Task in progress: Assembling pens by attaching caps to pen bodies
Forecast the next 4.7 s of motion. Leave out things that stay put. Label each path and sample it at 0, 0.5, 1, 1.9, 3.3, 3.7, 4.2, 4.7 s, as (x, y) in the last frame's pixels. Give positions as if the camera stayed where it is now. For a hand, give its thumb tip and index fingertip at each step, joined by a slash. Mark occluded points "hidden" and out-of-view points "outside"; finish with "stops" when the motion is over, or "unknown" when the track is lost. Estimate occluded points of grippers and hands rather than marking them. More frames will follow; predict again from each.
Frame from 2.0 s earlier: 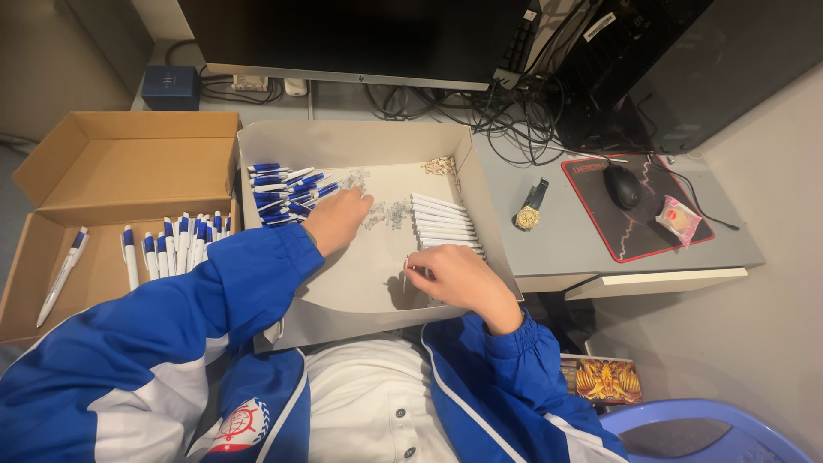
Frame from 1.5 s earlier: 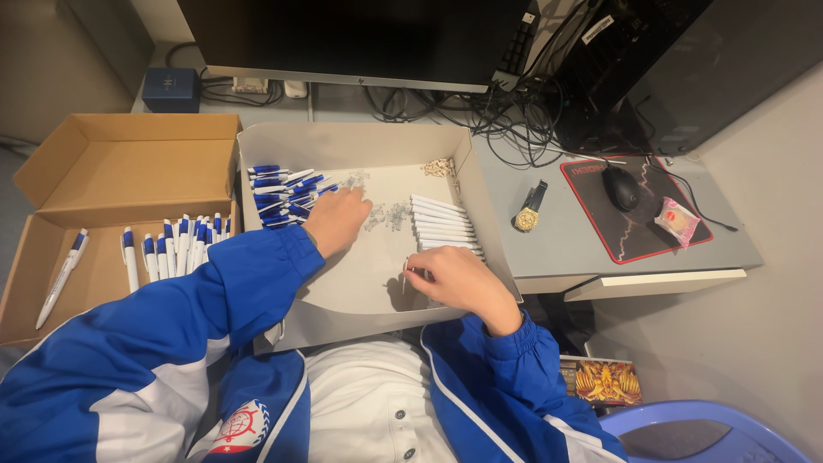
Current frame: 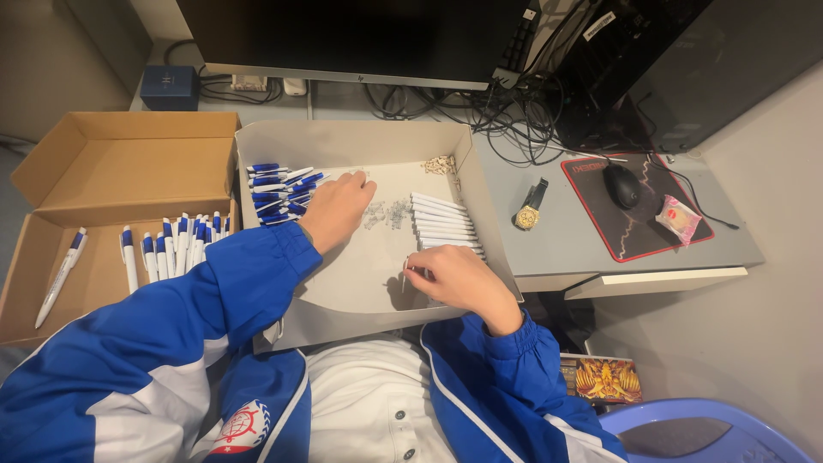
thin white ink refill: (405, 274) (405, 274) (408, 267) (450, 231) (437, 249) stops
left hand: (353, 204)/(362, 197) (353, 203)/(363, 198) (355, 201)/(367, 194) (414, 251)/(417, 248) (414, 250)/(413, 250) (415, 249)/(412, 247) (411, 253)/(418, 241) (418, 249)/(420, 248)
right hand: (412, 272)/(414, 281) (413, 271)/(413, 281) (411, 264)/(417, 275) (441, 229)/(432, 232) (424, 248)/(418, 260) (425, 249)/(421, 250) (427, 254)/(424, 247) (422, 250)/(415, 252)

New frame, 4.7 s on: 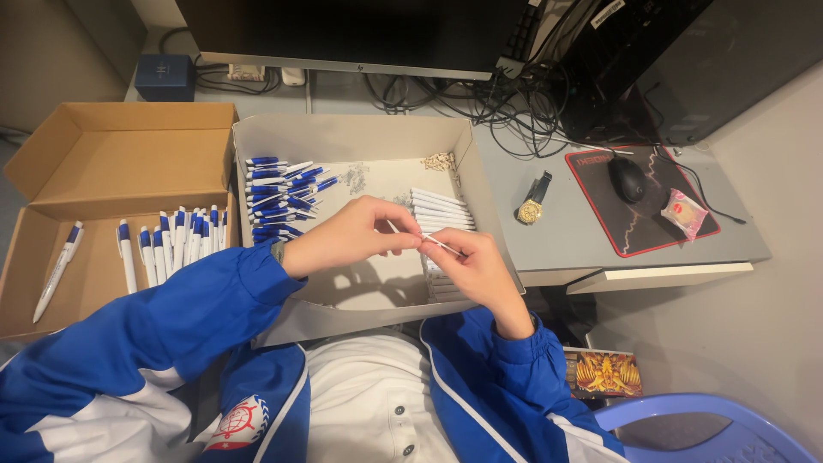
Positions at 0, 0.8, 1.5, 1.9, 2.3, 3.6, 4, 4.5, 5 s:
thin white ink refill: (441, 244) (441, 243) (439, 244) (446, 241) (460, 240) (447, 247) (433, 252) (425, 253) (420, 248)
small metal spring: (422, 235) (421, 236) (421, 235) hidden hidden hidden (404, 247) stops
left hand: (419, 243)/(421, 242) (417, 242)/(418, 242) (412, 256)/(419, 242) (393, 226)/(403, 220) (363, 195)/(372, 196) (398, 268)/(408, 253) (395, 265)/(403, 244) (390, 256)/(402, 251) (382, 243)/(397, 237)
right hand: (423, 244)/(416, 247) (425, 250)/(425, 245) (424, 250)/(424, 254) (429, 242)/(428, 246) (444, 237)/(439, 244) (435, 245)/(425, 252) (422, 252)/(413, 260) (412, 252)/(403, 261) (416, 242)/(397, 237)

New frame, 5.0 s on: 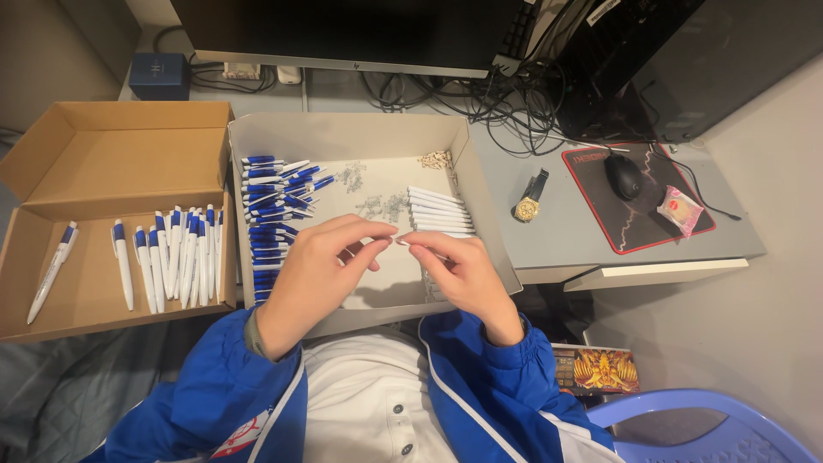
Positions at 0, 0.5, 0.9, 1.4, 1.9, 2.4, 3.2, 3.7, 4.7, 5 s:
thin white ink refill: (419, 248) (419, 249) (420, 248) (416, 253) (470, 247) stops
small metal spring: (401, 242) (403, 243) (404, 243) (399, 249) (452, 238) hidden hidden hidden hidden hidden
left hand: (380, 244)/(395, 237) (376, 241)/(392, 237) (378, 243)/(394, 239) (384, 261)/(398, 236) (347, 262)/(352, 251) (397, 200)/(402, 191) (414, 201)/(418, 197) (412, 198)/(417, 193) stops
right hand: (415, 242)/(396, 238) (414, 242)/(396, 241) (415, 244)/(399, 242) (409, 250)/(394, 248) (460, 243)/(450, 240) stops

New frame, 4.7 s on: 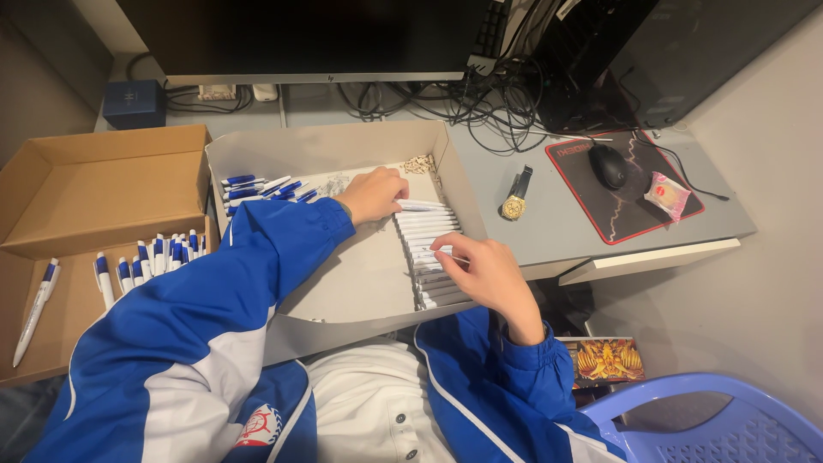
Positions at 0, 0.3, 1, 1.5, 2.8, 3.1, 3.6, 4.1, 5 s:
thin white ink refill: (451, 255) (450, 255) (454, 258) (450, 258) (378, 246) (371, 247) hidden hidden hidden
white pen barrel: (422, 205) (418, 203) (418, 194) (379, 218) (371, 252) (368, 254) hidden hidden (367, 250)
left hand: (396, 209)/(403, 200) (396, 209)/(403, 198) (396, 198)/(399, 191) (364, 222)/(371, 210) (368, 256)/(370, 259) (368, 257)/(366, 258) (355, 252)/(354, 260) (360, 254)/(359, 252) (367, 254)/(362, 259)
right hand: (445, 256)/(434, 251) (445, 255)/(434, 250) (445, 256)/(435, 251) (441, 257)/(431, 252) (389, 241)/(391, 247) (384, 243)/(391, 248) (347, 244)/(373, 244) (342, 234)/(350, 226) (428, 190)/(427, 190)

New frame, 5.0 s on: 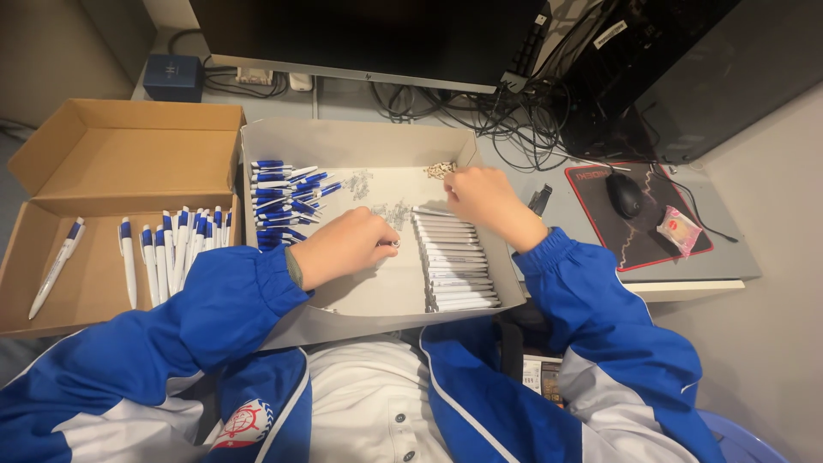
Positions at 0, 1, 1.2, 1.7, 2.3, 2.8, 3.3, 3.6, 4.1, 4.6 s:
white pen barrel: (392, 244) (392, 244) (393, 243) (393, 243) (394, 243) (394, 244) (390, 253) (392, 261) stops
small cream pen mechanism piece: hidden hidden hidden hidden hidden hidden (423, 209) (409, 241) (397, 246) (396, 247)
right hand: (455, 194)/(453, 194) (462, 192)/(455, 193) (463, 192)/(456, 195) (464, 189)/(453, 185) (466, 192)/(458, 193) (462, 191)/(456, 192) (427, 206)/(425, 207) (416, 244)/(406, 241) (403, 245)/(397, 245) (404, 245)/(400, 245)

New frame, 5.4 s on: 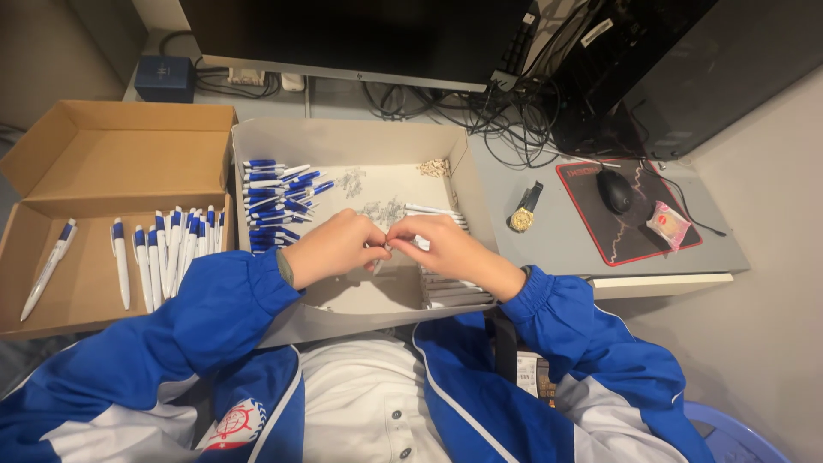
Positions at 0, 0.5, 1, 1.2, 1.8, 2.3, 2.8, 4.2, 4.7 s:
white pen barrel: (381, 260) (380, 260) (384, 261) (385, 261) (385, 266) (387, 272) (387, 273) (401, 224) (405, 222)
small cream pen mechanism piece: (387, 244) hidden hidden hidden hidden (393, 270) (394, 271) (393, 219) (393, 221)
blue and white pen cap: hidden hidden hidden hidden (319, 190) (321, 189) (323, 192) (346, 183) (371, 213)
left hand: (387, 254)/(392, 252) (387, 254)/(393, 251) (354, 248)/(354, 236) (326, 219)/(328, 210) (293, 213)/(301, 198) (318, 198)/(324, 182) (316, 202)/(321, 188) (335, 187)/(344, 180) (353, 215)/(366, 210)
right hand: (393, 243)/(387, 238) (395, 246)/(389, 245) (394, 253)/(394, 249) (395, 255)/(393, 250) (393, 264)/(391, 260) (390, 277)/(387, 275) (389, 277)/(387, 276) (403, 228)/(387, 223) (405, 226)/(390, 223)

